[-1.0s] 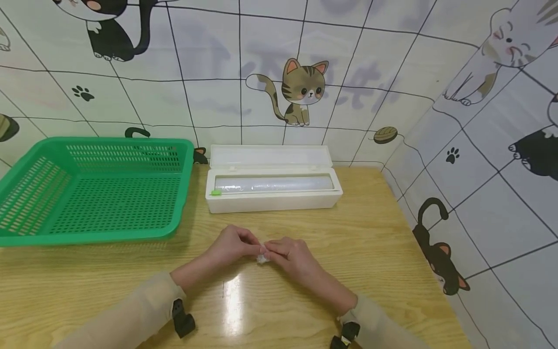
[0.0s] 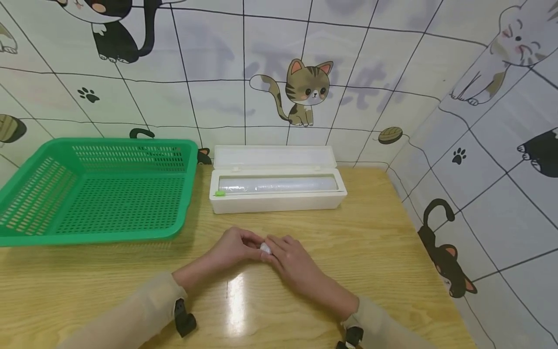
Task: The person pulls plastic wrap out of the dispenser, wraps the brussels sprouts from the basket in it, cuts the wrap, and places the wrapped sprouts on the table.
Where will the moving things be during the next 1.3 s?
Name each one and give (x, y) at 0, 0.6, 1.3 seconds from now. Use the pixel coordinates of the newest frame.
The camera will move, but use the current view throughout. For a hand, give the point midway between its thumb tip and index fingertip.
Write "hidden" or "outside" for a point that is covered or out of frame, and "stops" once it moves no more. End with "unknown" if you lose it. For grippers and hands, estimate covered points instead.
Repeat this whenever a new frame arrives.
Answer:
plastic-wrapped brussels sprout: (265, 249) (268, 242) (264, 229)
left hand: (271, 251) (268, 242) (263, 232)
right hand: (267, 248) (274, 240) (271, 227)

